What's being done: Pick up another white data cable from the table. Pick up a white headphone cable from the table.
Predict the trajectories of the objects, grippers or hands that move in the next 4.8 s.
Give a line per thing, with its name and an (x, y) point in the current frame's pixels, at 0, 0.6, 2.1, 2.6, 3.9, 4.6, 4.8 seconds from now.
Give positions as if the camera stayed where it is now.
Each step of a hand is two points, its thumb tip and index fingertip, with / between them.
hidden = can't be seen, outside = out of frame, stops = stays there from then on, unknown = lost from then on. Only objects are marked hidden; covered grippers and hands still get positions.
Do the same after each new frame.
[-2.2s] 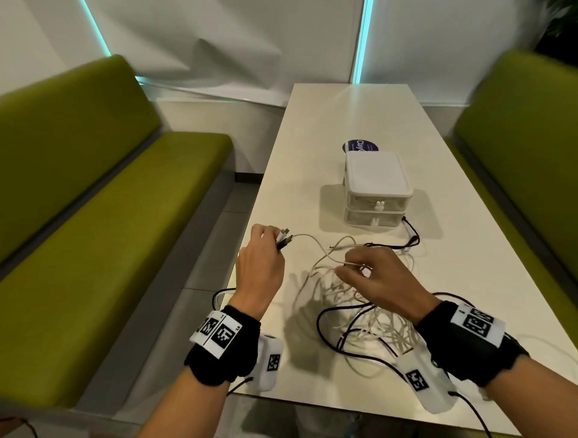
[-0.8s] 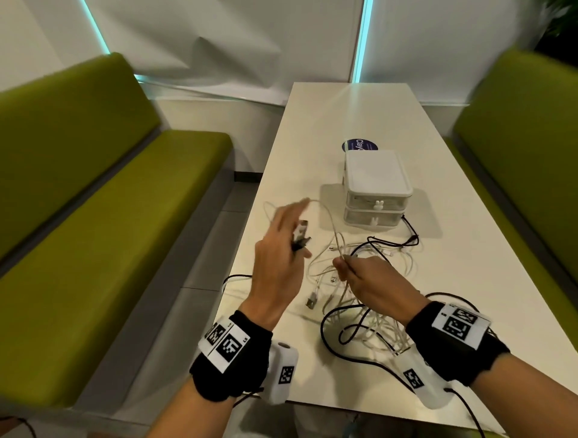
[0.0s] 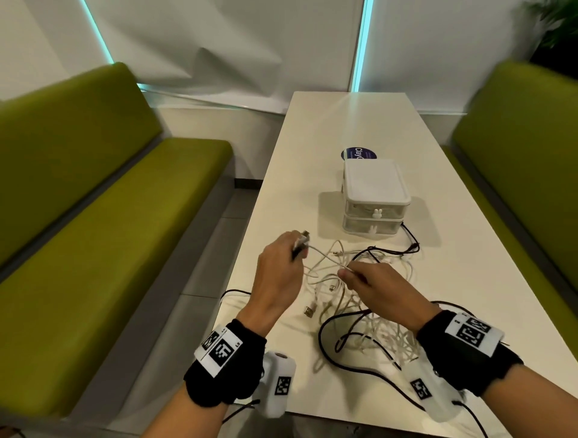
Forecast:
bunch of USB cables: (300, 244) (340, 269) (293, 220) (345, 256) (315, 254) (211, 236) (214, 240)
left hand: (300, 243)/(302, 257) (326, 276)/(349, 248) (288, 224)/(297, 237) (329, 261)/(350, 241) (307, 259)/(317, 256) (200, 246)/(201, 244) (206, 251)/(201, 233)
right hand: (339, 270)/(357, 290) (347, 274)/(341, 277) (352, 263)/(355, 276) (352, 263)/(342, 261) (344, 266)/(357, 288) (322, 274)/(327, 274) (318, 279)/(319, 275)

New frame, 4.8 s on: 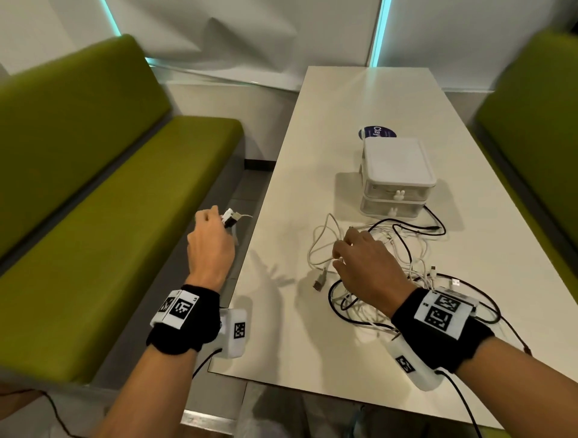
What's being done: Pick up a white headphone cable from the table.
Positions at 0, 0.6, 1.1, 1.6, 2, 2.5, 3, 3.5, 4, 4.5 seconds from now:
bunch of USB cables: (229, 219) (285, 233) (298, 248) (320, 249) (319, 242) (326, 246) (329, 241) (310, 228) (263, 207) (338, 248)
white data cable: (319, 251) (316, 244) (324, 254) (328, 275) (324, 275) (321, 299) (319, 316) (314, 304) (309, 268) (345, 282)
left hand: (222, 229)/(216, 211) (283, 234)/(291, 237) (305, 240)/(316, 236) (332, 243)/(331, 249) (333, 238)/(341, 237) (332, 252)/(342, 243) (325, 251)/(327, 263) (320, 226)/(332, 238) (278, 188)/(315, 223) (335, 249)/(357, 231)
right hand: (337, 261)/(338, 257) (328, 290)/(305, 264) (319, 272)/(323, 263) (330, 239)/(329, 242) (337, 252)/(317, 239) (319, 255)/(324, 249) (321, 252)/(322, 226) (322, 240)/(332, 201) (313, 279)/(317, 291) (344, 254)/(334, 257)

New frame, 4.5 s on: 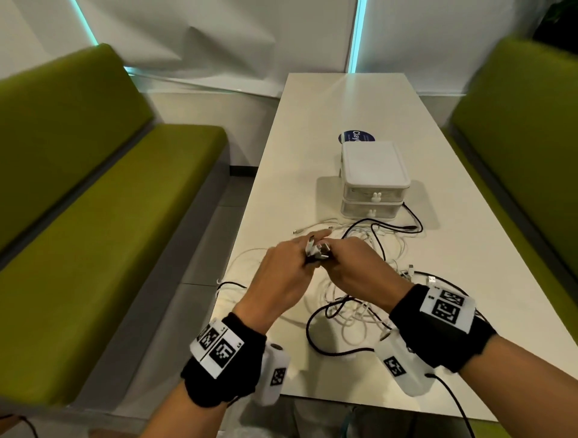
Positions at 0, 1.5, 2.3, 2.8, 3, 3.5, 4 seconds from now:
bunch of USB cables: (316, 251) (322, 247) (273, 221) (242, 215) (255, 214) (312, 237) (259, 208)
white data cable: (322, 284) (332, 262) (307, 233) (295, 231) (301, 217) (329, 246) (310, 229)
left hand: (313, 253)/(333, 234) (314, 251)/(330, 227) (270, 226)/(283, 233) (252, 206)/(265, 222) (255, 211)/(268, 198) (307, 241)/(317, 246) (274, 197)/(281, 223)
right hand: (322, 257)/(313, 261) (331, 241)/(334, 257) (326, 246)/(340, 278) (327, 247)/(341, 271) (329, 244)/(350, 269) (335, 252)/(354, 274) (335, 250)/(358, 271)

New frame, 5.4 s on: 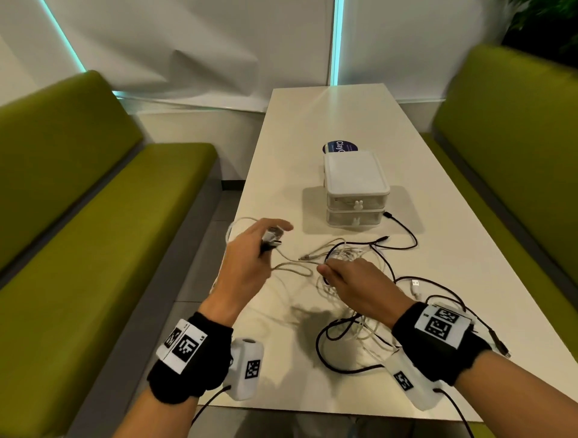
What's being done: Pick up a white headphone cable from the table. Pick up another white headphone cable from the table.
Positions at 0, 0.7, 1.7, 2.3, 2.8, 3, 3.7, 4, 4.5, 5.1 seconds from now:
bunch of USB cables: (270, 240) (261, 240) (170, 240) (208, 226) (191, 234) (208, 241) (237, 234) (269, 246) (291, 249) (289, 258)
white data cable: (294, 262) (293, 248) (193, 292) (227, 258) (213, 258) hidden hidden hidden hidden hidden
white data cable: (316, 251) (316, 251) (316, 251) (316, 251) (316, 251) (306, 247) (313, 195) (313, 226) (308, 265) (306, 272)
left hand: (260, 250)/(289, 231) (262, 242)/(272, 249) (162, 251)/(180, 244) (210, 226)/(225, 227) (189, 229)/(203, 236) (204, 238)/(216, 247) (236, 233)/(251, 241) (270, 240)/(286, 253) (307, 239)/(324, 241) (319, 247)/(311, 265)
right hand: (319, 266)/(332, 283) (317, 267)/(334, 289) (302, 280)/(305, 280) (310, 273)/(313, 279) (317, 258)/(316, 254) (325, 265)/(321, 261) (327, 200)/(316, 186) (327, 235)/(320, 229) (308, 261)/(305, 258) (303, 264)/(295, 259)

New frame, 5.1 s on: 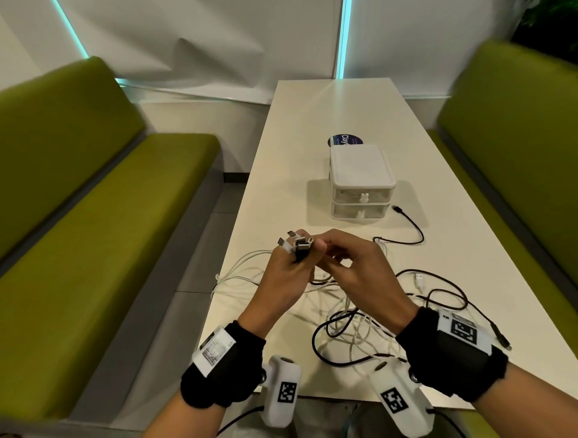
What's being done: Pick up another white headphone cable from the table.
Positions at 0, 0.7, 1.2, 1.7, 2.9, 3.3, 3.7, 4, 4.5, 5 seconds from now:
bunch of USB cables: (298, 246) (259, 233) (248, 230) (267, 218) (303, 243) (320, 251) (273, 213) (242, 200) (329, 252) (291, 222)
white data cable: (318, 257) (292, 248) (287, 245) (305, 259) (322, 230) (332, 258) (319, 227) (307, 201) (311, 209) (326, 239)
tangle of white cables: (354, 316) (354, 316) (354, 316) (354, 316) (354, 316) (354, 316) (354, 316) (354, 316) (354, 316) (361, 303)
left hand: (329, 235)/(319, 254) (270, 214)/(301, 214) (259, 212)/(300, 228) (287, 205)/(296, 252) (302, 226)/(318, 207) (314, 256)/(321, 258) (287, 206)/(296, 225) (251, 188)/(266, 210) (320, 256)/(343, 237) (291, 228)/(303, 225)
right hand: (312, 252)/(304, 247) (300, 258)/(304, 244) (294, 253)/(324, 277) (318, 252)/(346, 267) (324, 246)/(351, 269) (319, 261)/(334, 274) (321, 244)/(353, 264) (329, 250)/(366, 269) (324, 261)/(350, 280) (330, 249)/(354, 271)

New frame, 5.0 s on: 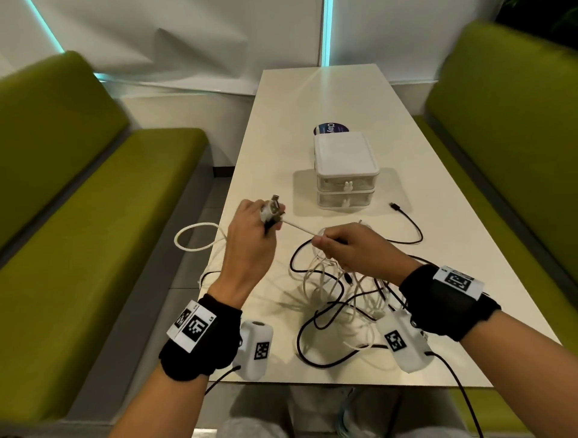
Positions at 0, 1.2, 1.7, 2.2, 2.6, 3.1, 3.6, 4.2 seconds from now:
bunch of USB cables: (271, 213) (260, 205) (313, 243) (273, 204) (323, 239) (275, 204) (246, 200) (236, 200)
white data cable: (300, 228) (293, 227) (321, 235) (304, 215) (333, 239) (308, 224) (290, 226) (286, 227)
tangle of white cables: (339, 289) (333, 275) (331, 281) (317, 267) (331, 288) (310, 269) (304, 267) (302, 265)
black cable: (332, 309) (327, 304) (324, 302) (321, 295) (327, 300) (315, 293) stops
left hand: (271, 219)/(284, 215) (259, 207)/(272, 210) (301, 246)/(308, 237) (268, 210)/(277, 213) (300, 240)/(322, 200) (266, 213)/(273, 215) (235, 207)/(242, 214) (230, 207)/(241, 211)
right hand: (312, 238)/(336, 259) (322, 234)/(355, 254) (321, 229)/(341, 250) (326, 230)/(351, 249) (328, 238)/(340, 254) (327, 243)/(354, 256) (327, 248)/(335, 251) (334, 255)/(329, 250)

